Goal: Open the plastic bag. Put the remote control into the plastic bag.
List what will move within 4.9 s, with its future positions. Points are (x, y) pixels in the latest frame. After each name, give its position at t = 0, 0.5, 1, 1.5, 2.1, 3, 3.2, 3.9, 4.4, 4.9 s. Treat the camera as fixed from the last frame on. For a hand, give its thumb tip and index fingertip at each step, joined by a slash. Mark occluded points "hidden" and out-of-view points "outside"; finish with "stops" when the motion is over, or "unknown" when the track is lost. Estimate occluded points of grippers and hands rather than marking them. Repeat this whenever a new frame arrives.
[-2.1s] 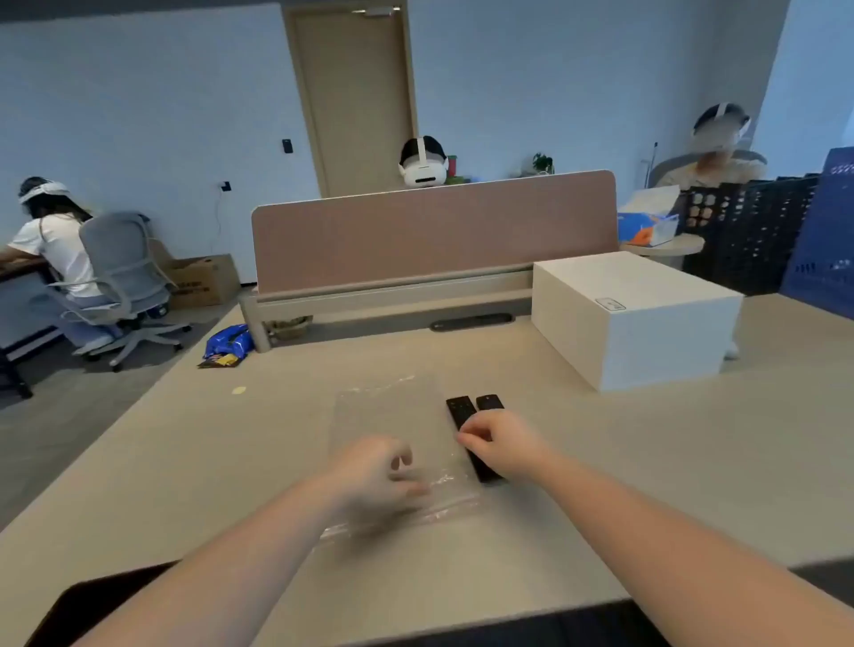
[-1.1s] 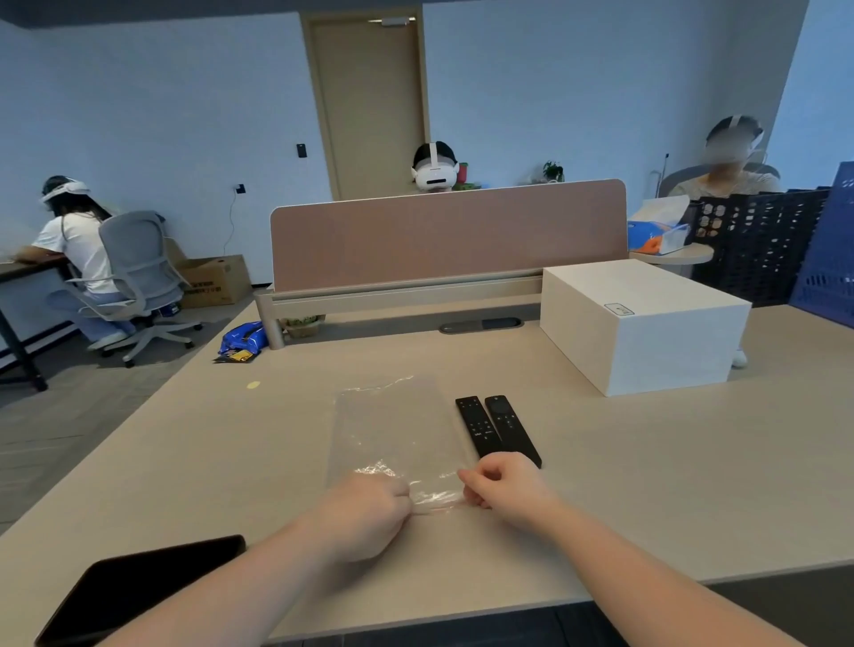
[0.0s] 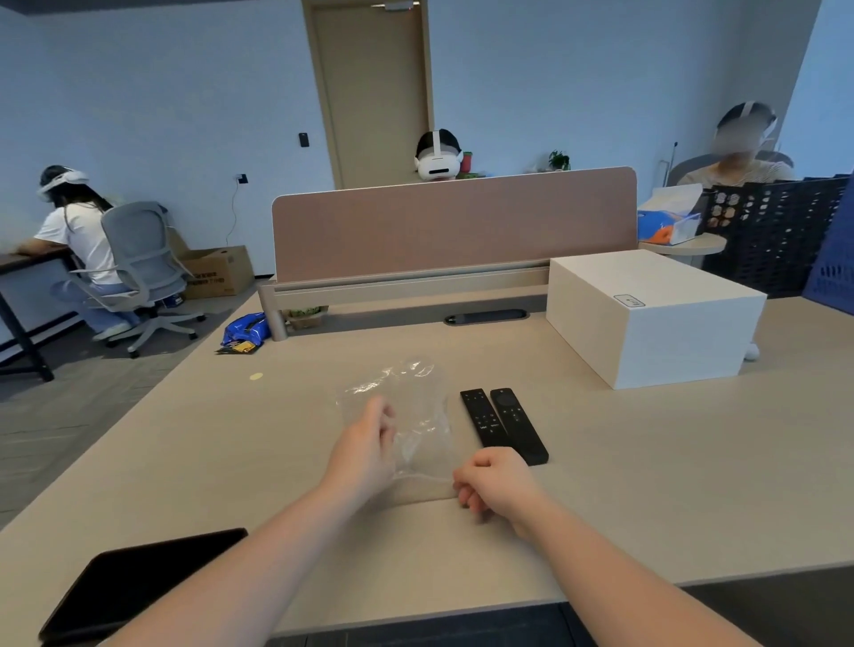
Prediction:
clear plastic zip bag: (404, 427) (410, 427) (400, 434) (408, 428) (421, 411) (400, 415) (404, 417) (414, 422) (416, 425) (415, 418)
black remote with square ends: (486, 422) (486, 422) (487, 428) (484, 421) (456, 411) (394, 408) (390, 405) (380, 401) stops
black remote with rounded ends: (519, 426) (519, 426) (519, 426) (519, 426) (519, 426) (519, 426) (519, 426) (521, 419) (493, 381) (465, 432)
left hand: (386, 429)/(394, 426) (355, 435)/(373, 371) (375, 439)/(374, 422) (391, 450)/(397, 431) (379, 396)/(379, 406) (405, 431)/(403, 441) (400, 432)/(398, 445) (405, 416)/(405, 420) (398, 424)/(420, 386) (402, 428)/(423, 373)
right hand: (460, 477)/(459, 493) (468, 484)/(465, 494) (487, 454)/(500, 448) (500, 441)/(504, 453) (505, 422)/(503, 403) (413, 450)/(421, 461) (430, 451)/(417, 457) (530, 442)/(540, 425) (512, 405)/(511, 383) (491, 437)/(490, 455)

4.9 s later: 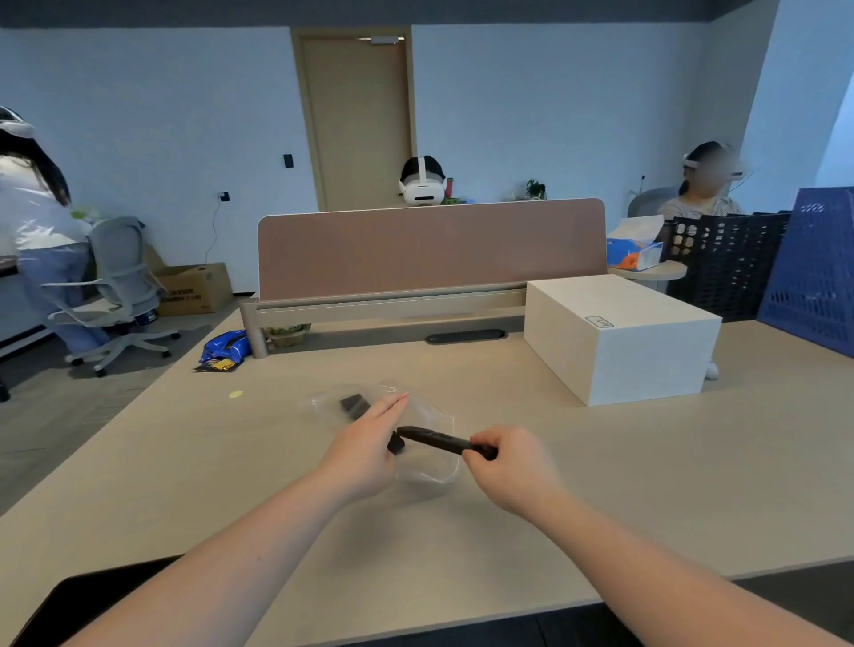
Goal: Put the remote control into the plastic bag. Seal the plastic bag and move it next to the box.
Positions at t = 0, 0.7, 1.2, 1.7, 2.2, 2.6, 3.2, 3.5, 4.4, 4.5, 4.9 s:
clear plastic zip bag: (398, 434) (376, 429) (382, 429) (391, 431) (386, 433) (382, 441) (379, 434) stops
black remote with rounded ends: (447, 442) (393, 414) (383, 405) (380, 419) stops
left hand: (385, 443)/(406, 389) (375, 446)/(398, 395) (367, 458)/(398, 409) (372, 466)/(395, 455) (347, 511)/(376, 482) (351, 506)/(339, 521) (358, 479)/(354, 486) (354, 476)/(349, 489) (358, 468)/(346, 486) stops
right hand: (471, 450)/(470, 467) (407, 434)/(413, 421) (430, 443)/(419, 436) (477, 454)/(456, 451) (456, 464)/(409, 423) (414, 484)/(402, 481) (376, 472)/(382, 478) (375, 482)/(378, 483) (387, 465)/(395, 476) (419, 462)/(409, 466) (470, 465)/(452, 465)

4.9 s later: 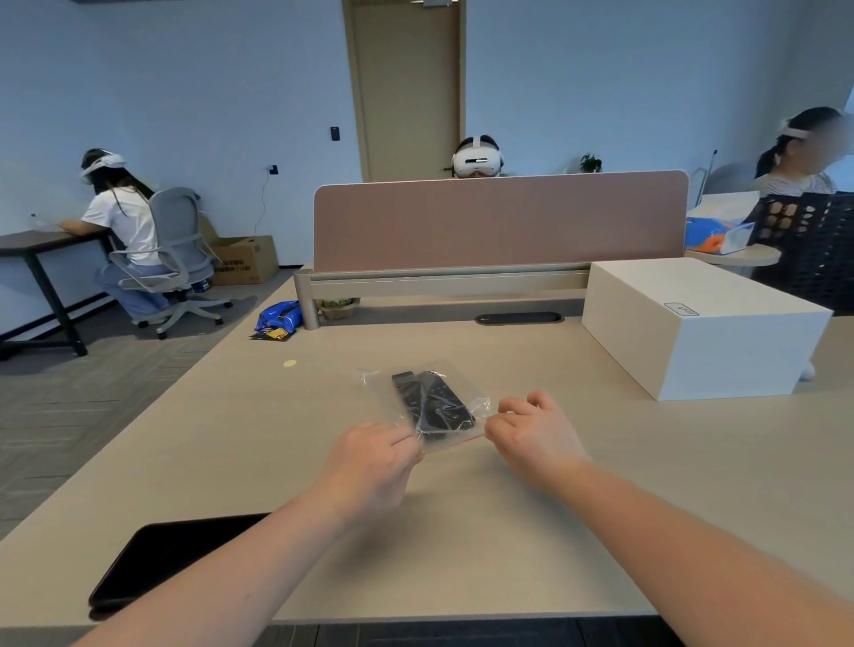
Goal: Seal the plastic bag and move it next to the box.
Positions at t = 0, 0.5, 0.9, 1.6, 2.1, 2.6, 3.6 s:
clear plastic zip bag: (435, 408) (438, 410) (438, 413) (430, 437) (452, 416) (530, 374) (566, 354)
black remote with square ends: (418, 406) (418, 406) (418, 406) (418, 406) (440, 384) (528, 342) (569, 331)
black remote with rounded ends: (447, 402) (447, 402) (447, 402) (447, 402) (468, 386) (550, 346) (588, 333)
left hand: (417, 451)/(401, 467) (414, 455)/(398, 469) (395, 458)/(381, 473) (393, 437)/(379, 413) (440, 426)/(431, 400) (522, 382)/(511, 363) (565, 366)/(551, 364)
right hand: (529, 453)/(512, 452) (581, 481)/(552, 459) (577, 433)/(562, 426) (486, 419)/(498, 411) (496, 424)/(482, 398) (577, 386)/(565, 365) (605, 367)/(604, 378)

